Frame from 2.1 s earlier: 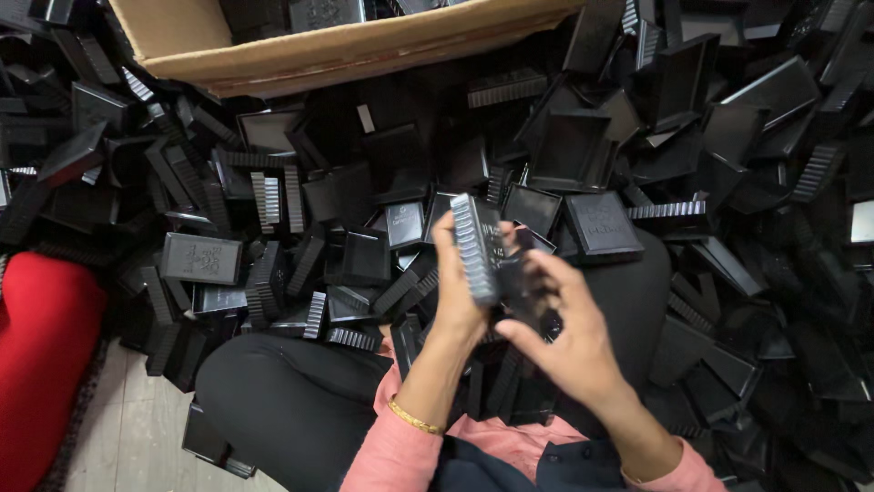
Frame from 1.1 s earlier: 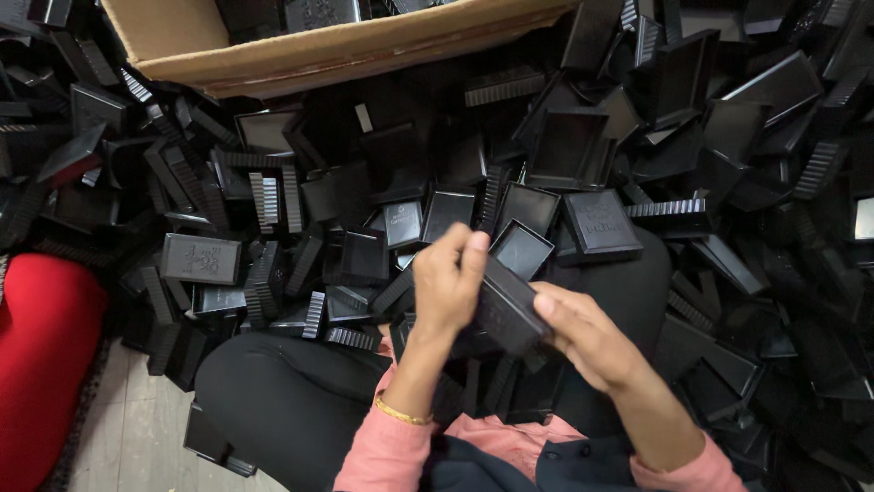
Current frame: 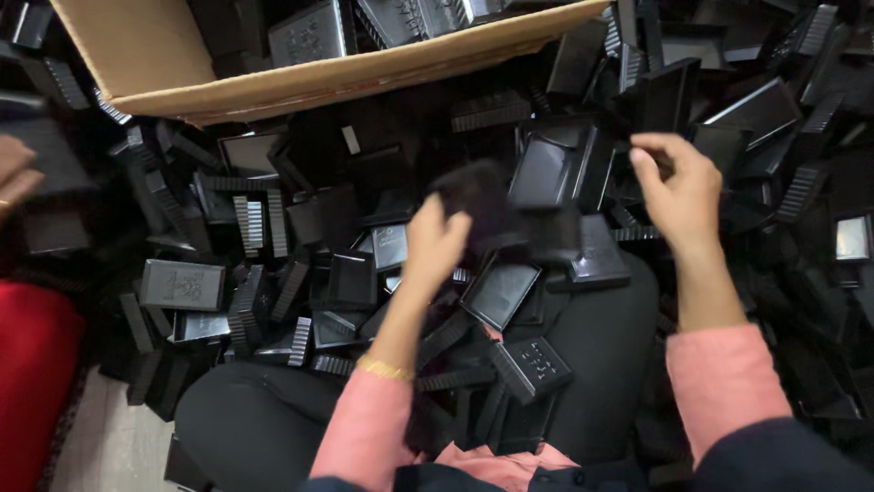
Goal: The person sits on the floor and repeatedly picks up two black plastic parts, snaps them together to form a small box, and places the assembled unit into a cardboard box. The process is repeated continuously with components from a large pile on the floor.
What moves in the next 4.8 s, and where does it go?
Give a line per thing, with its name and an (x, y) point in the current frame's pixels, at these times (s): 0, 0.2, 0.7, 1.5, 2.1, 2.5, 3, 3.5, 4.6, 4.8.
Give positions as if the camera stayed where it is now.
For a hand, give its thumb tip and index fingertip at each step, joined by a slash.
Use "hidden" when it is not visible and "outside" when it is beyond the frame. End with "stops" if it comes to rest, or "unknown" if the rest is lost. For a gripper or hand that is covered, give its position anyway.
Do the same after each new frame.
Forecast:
black plastic box half: (478, 208) (374, 271) (433, 280) (478, 326) hidden hidden hidden hidden hidden hidden
black plastic box half: (549, 171) (534, 174) (531, 206) (483, 326) hidden hidden hidden hidden hidden hidden
black plastic box half: hidden hidden hidden (475, 283) (475, 283) (490, 286) (467, 326) (469, 311) (524, 307) (364, 98)
black plastic box half: hidden (491, 267) (491, 267) (491, 267) (491, 267) (529, 241) (491, 292) (485, 303) (530, 306) (372, 92)
left hand: (461, 216)/(454, 195) (369, 275)/(381, 248) (375, 250)/(418, 220) (436, 260)/(446, 278) (357, 81)/(380, 61) (466, 278)/(479, 213) (473, 315)/(470, 251) (428, 271)/(468, 248) (492, 256)/(480, 266) (311, 123)/(357, 128)
right hand: (631, 153)/(639, 137) (544, 178)/(575, 118) (550, 198)/(573, 134) (488, 362)/(479, 321) (509, 251)/(491, 201) (563, 263)/(572, 245) (500, 340)/(516, 272) (489, 356)/(504, 288) (553, 312)/(556, 285) (610, 272)/(636, 231)

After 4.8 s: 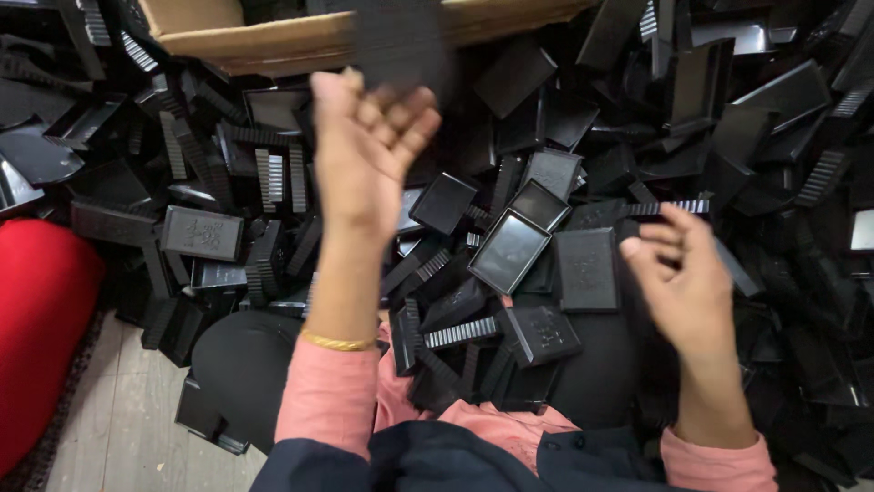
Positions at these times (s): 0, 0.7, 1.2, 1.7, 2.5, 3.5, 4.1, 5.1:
black plastic box half: hidden (437, 274) (473, 275) (500, 310) hidden hidden hidden hidden
black embossed plastic box lid: (587, 269) (525, 287) (485, 299) (496, 316) hidden hidden hidden hidden
black plastic box half: hidden hidden hidden hidden hidden (460, 255) (509, 195) hidden
black plastic box half: hidden hidden hidden hidden hidden (476, 262) (514, 200) hidden
left hand: (340, 74)/(383, 85) (409, 262)/(413, 219) (427, 243)/(476, 231) (480, 255)/(474, 265) (454, 144)/(416, 128) (427, 212)/(465, 203) (489, 184)/(464, 175) (393, 237)/(383, 196)
right hand: (621, 251)/(650, 213) (545, 266)/(558, 274) (498, 339)/(524, 273) (513, 335)/(498, 300) (486, 189)/(467, 146) (481, 302)/(486, 259) (577, 218)/(572, 195) (566, 243)/(568, 186)

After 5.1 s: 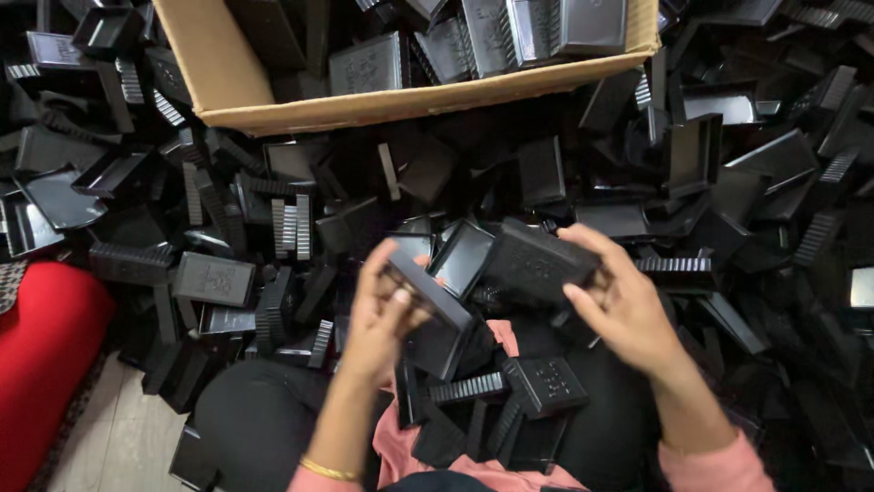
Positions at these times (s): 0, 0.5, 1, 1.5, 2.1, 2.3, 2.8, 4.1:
black plastic box half: (430, 290) (475, 325) (490, 318) (507, 332) hidden hidden hidden hidden
black embossed plastic box lid: (539, 262) (494, 325) (505, 318) (511, 330) hidden hidden hidden hidden
black plastic box half: hidden (467, 248) (467, 248) (467, 248) (467, 248) (472, 240) (464, 295) (496, 328)
black plastic box half: hidden hidden hidden hidden hidden (588, 267) (563, 260) (506, 326)
left hand: (400, 284)/(391, 243) (422, 285)/(468, 258) (450, 287)/(479, 260) (498, 298)/(472, 299) (399, 110)/(406, 107) (512, 280)/(497, 270) (446, 277)/(436, 244) (467, 289)/(489, 276)
right hand: (571, 294)/(572, 238) (498, 376)/(521, 300) (497, 358)/(526, 296) (544, 347)/(519, 330) (604, 271)/(597, 245) (595, 260)/(573, 235) (589, 290)/(605, 246) (521, 354)/(507, 311)

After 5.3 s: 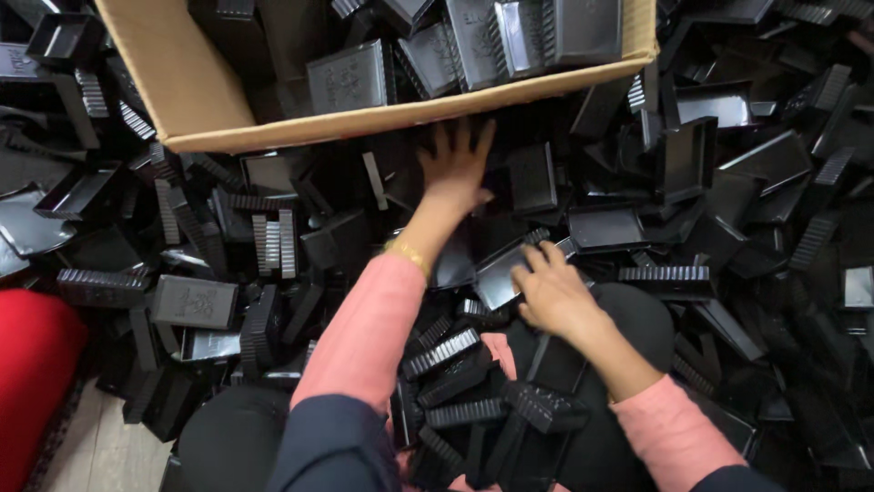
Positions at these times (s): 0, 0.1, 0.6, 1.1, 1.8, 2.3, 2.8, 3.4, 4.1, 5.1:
black plastic box half: (508, 273) (508, 278) (576, 267) (643, 343) (517, 367) (522, 367) hidden hidden hidden hidden
black plastic box half: hidden hidden (456, 255) (440, 302) (504, 362) (516, 366) hidden hidden hidden hidden
black plastic box half: hidden hidden hidden hidden (442, 277) (442, 277) (442, 277) (441, 306) (497, 338) hidden
black embossed plastic box lid: hidden hidden hidden (557, 279) (557, 279) (557, 279) (549, 260) (586, 298) (512, 333) hidden
left hand: (491, 195)/(494, 114) (471, 196)/(494, 123) (418, 282)/(452, 231) (434, 335)/(435, 282) (491, 320)/(500, 294) (516, 339)/(472, 324) (307, 62)/(295, 48) (435, 284)/(437, 247) (461, 280)/(495, 255) (294, 88)/(355, 74)
right hand: (523, 310)/(516, 277) (521, 306)/(514, 277) (591, 295)/(597, 263) (624, 375)/(669, 320) (514, 407)/(538, 326) (560, 390)/(540, 358) (574, 294)/(548, 261) (587, 333)/(587, 256) (516, 365)/(529, 299) (605, 289)/(598, 256)

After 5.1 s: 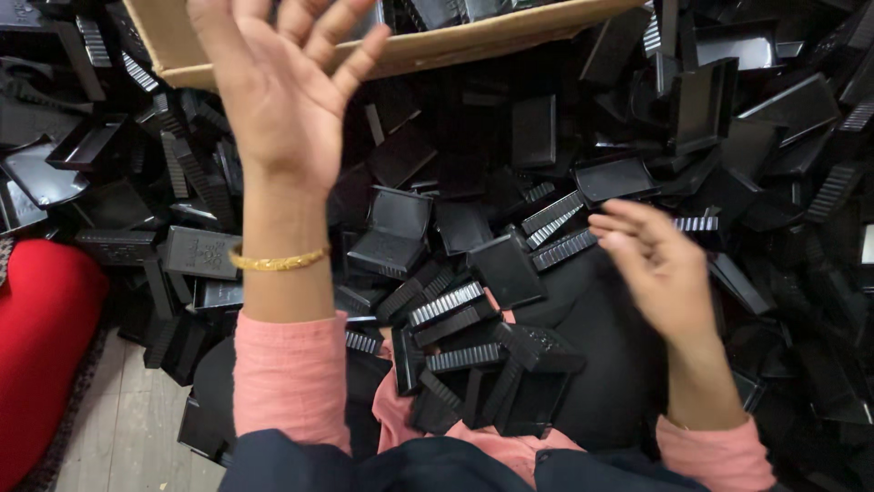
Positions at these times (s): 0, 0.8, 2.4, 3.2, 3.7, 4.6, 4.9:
black plastic box half: (400, 215) (400, 236) hidden hidden hidden hidden hidden
black plastic box half: (567, 247) (641, 270) hidden hidden hidden hidden hidden
black plastic box half: hidden hidden hidden (391, 306) (477, 310) hidden hidden
black plastic box half: (507, 269) (507, 269) (507, 269) (639, 272) (489, 309) hidden hidden
left hand: (289, 18)/(353, 8) (382, 216)/(386, 177) outside/(289, 11) (377, 301)/(387, 239) (436, 264)/(481, 256) (403, 277)/(418, 247) (404, 270)/(392, 249)
right hand: (611, 246)/(606, 212) (639, 322)/(635, 277) (549, 262)/(566, 218) (618, 298)/(656, 255) (500, 346)/(500, 293) (436, 91)/(425, 75) (441, 185)/(391, 145)

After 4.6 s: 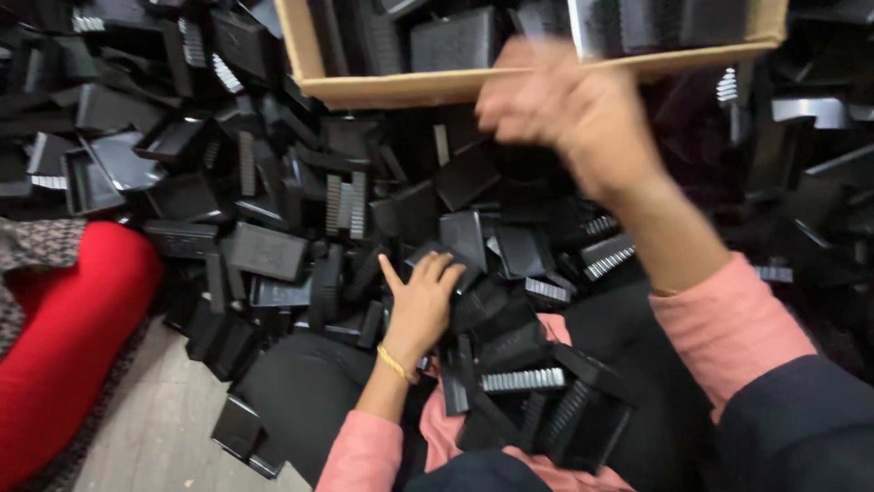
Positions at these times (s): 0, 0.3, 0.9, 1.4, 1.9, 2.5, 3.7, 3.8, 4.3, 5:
black ribbed plastic box half: (444, 262) (451, 262) (476, 309) (493, 350) (471, 199) hidden hidden hidden hidden hidden
black plastic box half: (466, 178) (462, 187) (512, 293) (503, 351) (481, 202) hidden hidden hidden hidden hidden
black plastic box half: hidden hidden hidden hidden hidden hidden (574, 237) (627, 268) (676, 292) (506, 324)
black plastic box half: hidden hidden hidden hidden hidden hidden (483, 307) (479, 311) (467, 302) (492, 327)
left hand: (440, 293)/(458, 265) (447, 287)/(437, 265) (431, 283)/(467, 256) (451, 287)/(476, 301) (402, 268)/(415, 270) (437, 278)/(405, 253) (477, 331)/(470, 304) (476, 336)/(468, 301) (487, 329)/(457, 274) (466, 301)/(492, 274)
right hand: (521, 121)/(508, 104) (485, 207)/(441, 164) (513, 328)/(526, 251) (511, 361)/(486, 339) (529, 241)/(527, 217) (460, 268)/(472, 197) (589, 259)/(591, 216) (652, 271)/(648, 240) (653, 338)/(690, 295) (514, 383)/(519, 323)

